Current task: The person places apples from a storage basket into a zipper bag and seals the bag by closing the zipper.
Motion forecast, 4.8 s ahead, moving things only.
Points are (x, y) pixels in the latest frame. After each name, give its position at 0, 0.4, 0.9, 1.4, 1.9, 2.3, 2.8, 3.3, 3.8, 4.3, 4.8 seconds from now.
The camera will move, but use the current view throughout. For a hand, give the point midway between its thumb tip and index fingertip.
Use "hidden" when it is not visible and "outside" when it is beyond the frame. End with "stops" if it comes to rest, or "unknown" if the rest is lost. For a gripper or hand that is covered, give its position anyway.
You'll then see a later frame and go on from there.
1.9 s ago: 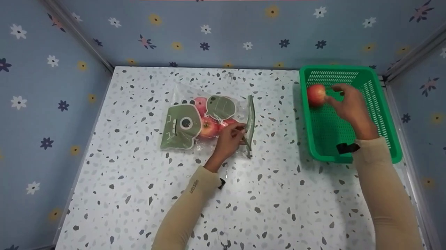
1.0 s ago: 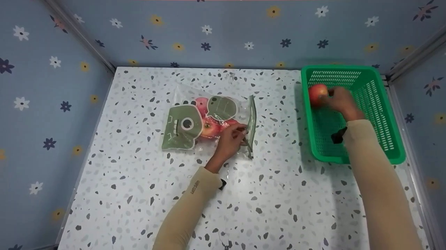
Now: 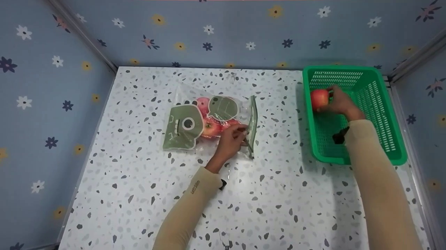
red apple: (320, 99) (321, 103) (323, 101) (324, 97) (308, 103) (295, 109) (278, 122) (266, 130) (260, 131) (255, 127) (252, 123)
right hand: (317, 96) (317, 100) (319, 99) (321, 95) (306, 100) (292, 107) (275, 120) (263, 126) (257, 128) (251, 124) (250, 119)

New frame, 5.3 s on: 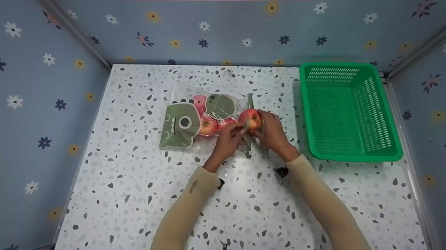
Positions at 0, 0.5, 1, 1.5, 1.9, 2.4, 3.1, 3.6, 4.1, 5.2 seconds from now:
red apple: (250, 119) (244, 117) (242, 115) (239, 114) stops
left hand: (240, 126) (241, 126) (242, 126) (243, 127) (243, 128) (242, 128) (242, 129) (242, 129) (242, 129) (237, 150)
right hand: (249, 117) (245, 116) (245, 114) (244, 114) (243, 114) (254, 102) (247, 94) (246, 93) (246, 93) (250, 95)

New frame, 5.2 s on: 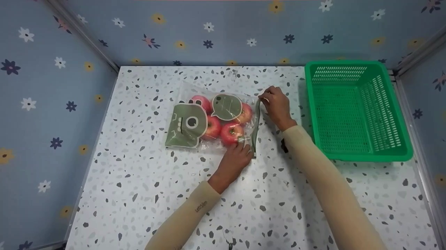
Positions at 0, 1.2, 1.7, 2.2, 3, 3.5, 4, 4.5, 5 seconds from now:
clear zipper bag with green cartoon print: (214, 121) (215, 121) (215, 120) (215, 120) (215, 119) (214, 119) (217, 116) (221, 113) (225, 110)
left hand: (243, 149) (242, 147) (242, 147) (243, 146) (239, 146) (237, 144) (235, 136) (226, 125) (218, 115)
right hand: (255, 95) (256, 96) (257, 96) (257, 95) (259, 93) (258, 94) (262, 92) (265, 91) (269, 91)

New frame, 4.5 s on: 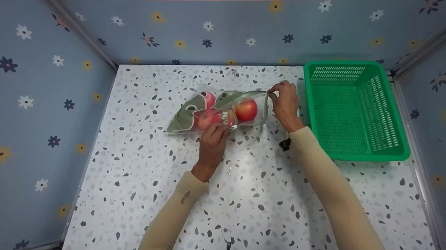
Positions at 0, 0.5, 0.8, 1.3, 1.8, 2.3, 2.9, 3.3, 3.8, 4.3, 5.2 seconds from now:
red apple: (246, 110) (247, 106) (249, 105) (256, 102) (261, 102) (267, 101) (274, 107) (283, 111) (284, 110) (285, 110) (286, 116)
clear zipper bag with green cartoon print: (220, 112) (224, 109) (229, 108) (238, 108) (244, 108) (250, 106) (255, 104) (263, 105) (265, 106) (267, 105) (269, 108)
left hand: (225, 124) (217, 114) (212, 109) (207, 103) (204, 98) (204, 92) (205, 85) (209, 82) (215, 82) (222, 81) (227, 80)
right hand: (264, 91) (267, 90) (272, 90) (283, 89) (293, 85) (305, 80) (315, 74) (325, 69) (326, 67) (326, 67) (313, 73)

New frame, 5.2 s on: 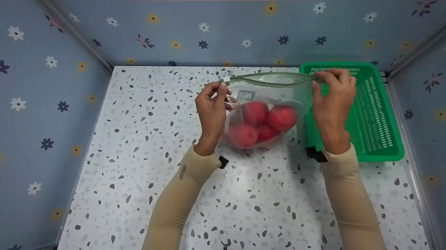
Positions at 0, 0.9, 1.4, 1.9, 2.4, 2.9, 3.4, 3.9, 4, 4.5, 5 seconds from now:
left hand: (222, 82) (222, 83) (222, 83) (219, 84) (218, 85) (215, 84) (213, 83) (212, 83) (212, 83) stops
right hand: (307, 74) (221, 76) (226, 75) (235, 75) (248, 75) (262, 75) (278, 74) (291, 75) (293, 75) (301, 74) (308, 75)

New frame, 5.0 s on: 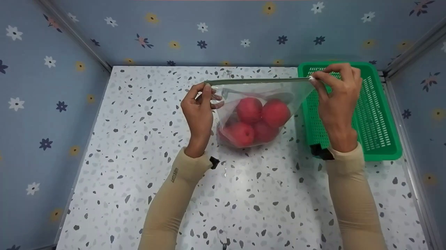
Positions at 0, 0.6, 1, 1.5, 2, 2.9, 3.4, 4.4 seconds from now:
red apple: (275, 113) (275, 117) (276, 126) (275, 138) (269, 153) (249, 172) stops
clear zipper bag with green cartoon print: (256, 111) (256, 115) (256, 123) (256, 132) (251, 140) (245, 152) (244, 157) (244, 157)
left hand: (207, 84) (206, 87) (207, 96) (208, 106) (204, 119) (208, 150) (205, 139) (211, 123)
right hand: (307, 75) (311, 81) (313, 100) (308, 120) (294, 143) (280, 174) (276, 161) (267, 131)

